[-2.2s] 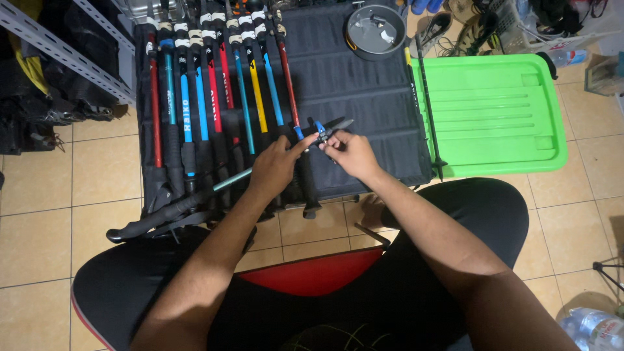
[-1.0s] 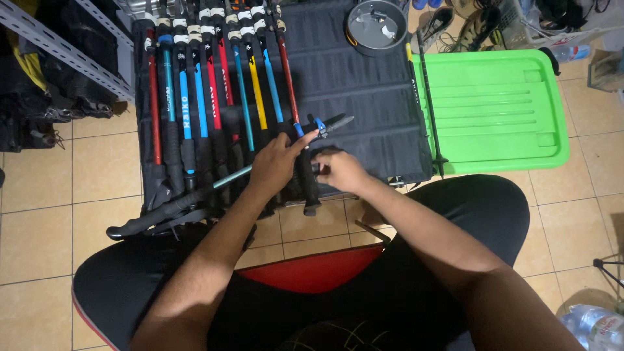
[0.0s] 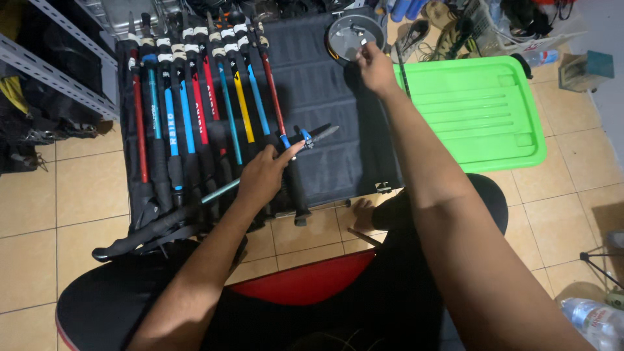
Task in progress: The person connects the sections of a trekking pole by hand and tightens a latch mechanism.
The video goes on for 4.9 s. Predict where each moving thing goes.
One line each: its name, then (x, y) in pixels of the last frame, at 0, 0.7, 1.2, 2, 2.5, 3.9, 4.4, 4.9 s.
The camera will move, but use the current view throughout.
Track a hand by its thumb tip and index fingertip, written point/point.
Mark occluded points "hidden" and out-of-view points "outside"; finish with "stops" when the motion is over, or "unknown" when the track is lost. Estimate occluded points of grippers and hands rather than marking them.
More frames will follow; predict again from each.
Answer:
grey camping pot with orange handle: (356, 38) (360, 62) stops
blue latch lever with bolt: (306, 137) (306, 136) (306, 138) (311, 136) (314, 136) (363, 81) stops
blue latch lever with bolt: (285, 142) (285, 141) (285, 144) (296, 150) (295, 149) (295, 149) (299, 148) (298, 144)
left hand: (276, 167)/(301, 143) (278, 165)/(301, 143) (281, 166)/(302, 145) (288, 173)/(310, 158) (288, 172)/(309, 157) (275, 174)/(310, 153) (294, 171)/(292, 151) (289, 165)/(296, 147)
right hand: (359, 55)/(360, 53) (363, 85)/(374, 80) (344, 103)/(341, 103) (311, 147)/(319, 144) (313, 146)/(310, 129) (364, 96)/(361, 83) (317, 162)/(318, 153) (312, 154)/(319, 153)

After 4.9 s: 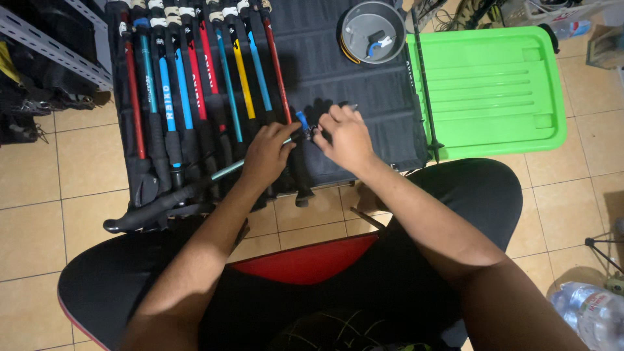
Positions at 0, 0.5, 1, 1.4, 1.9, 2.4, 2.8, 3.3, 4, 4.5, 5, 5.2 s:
right hand: (316, 132)/(324, 131) (310, 138)/(305, 144) (309, 142)/(308, 143) (307, 140)/(308, 142) (312, 136)/(311, 144) (312, 141)/(309, 148) (312, 141)/(309, 148) (309, 146)/(307, 144) stops

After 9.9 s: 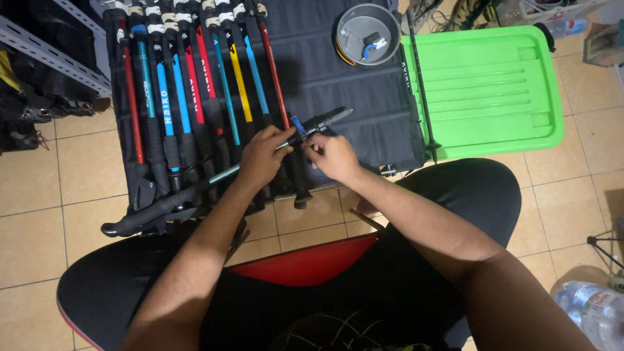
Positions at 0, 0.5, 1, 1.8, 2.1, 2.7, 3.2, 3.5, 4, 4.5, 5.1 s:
right hand: (304, 149)/(307, 149) (301, 151)/(307, 150) (305, 148)/(308, 148) (305, 151)/(308, 149) (305, 148)/(310, 149) (304, 150)/(305, 152) (303, 150)/(306, 151) (303, 151)/(304, 152) (304, 152)/(304, 150) (305, 155)/(303, 151) (310, 169)/(308, 156)

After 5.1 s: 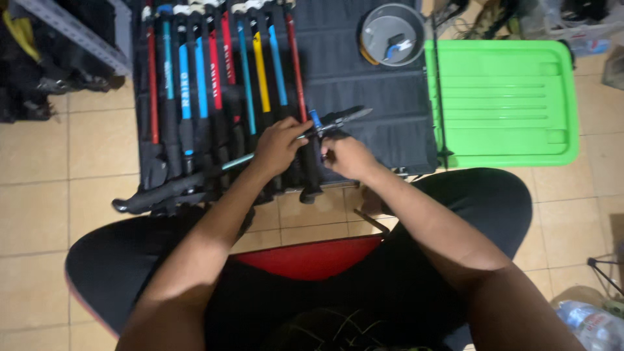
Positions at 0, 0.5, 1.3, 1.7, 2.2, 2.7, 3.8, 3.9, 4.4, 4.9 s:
blue latch lever with bolt: (316, 120) (316, 120) (317, 121) (317, 119) (318, 113) (328, 98) (394, 46) (392, 47) (394, 49) (395, 54)
right hand: (324, 164)/(323, 152) (377, 83)/(375, 80) (381, 76)/(380, 73) (327, 131)/(327, 119) (318, 127)/(322, 120) (327, 103)/(328, 98) (405, 56)/(404, 48) (403, 58)/(404, 52) (401, 58)/(398, 58) (357, 141)/(360, 115)

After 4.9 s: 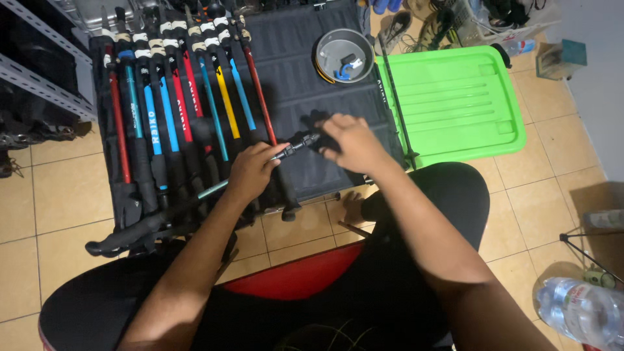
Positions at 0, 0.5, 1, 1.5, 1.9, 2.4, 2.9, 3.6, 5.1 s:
teal trekking pole with black grip: (215, 189) (214, 191) (213, 188) (186, 172) (184, 179) (192, 194) (184, 184) (184, 195) (177, 198)
left hand: (279, 160)/(288, 145) (292, 167)/(284, 154) (299, 167)/(292, 161) (294, 167)/(283, 157) (296, 168)/(289, 156) (293, 168)/(290, 159) (295, 167)/(293, 157) (287, 168)/(286, 163) (306, 176)/(289, 165)
right hand: (325, 153)/(324, 128) (312, 158)/(315, 150) (313, 163)/(312, 157) (309, 165)/(308, 157) (305, 164)/(315, 162) (305, 170)/(317, 156) (311, 160)/(322, 158) (308, 164)/(320, 158) (303, 171)/(306, 164)

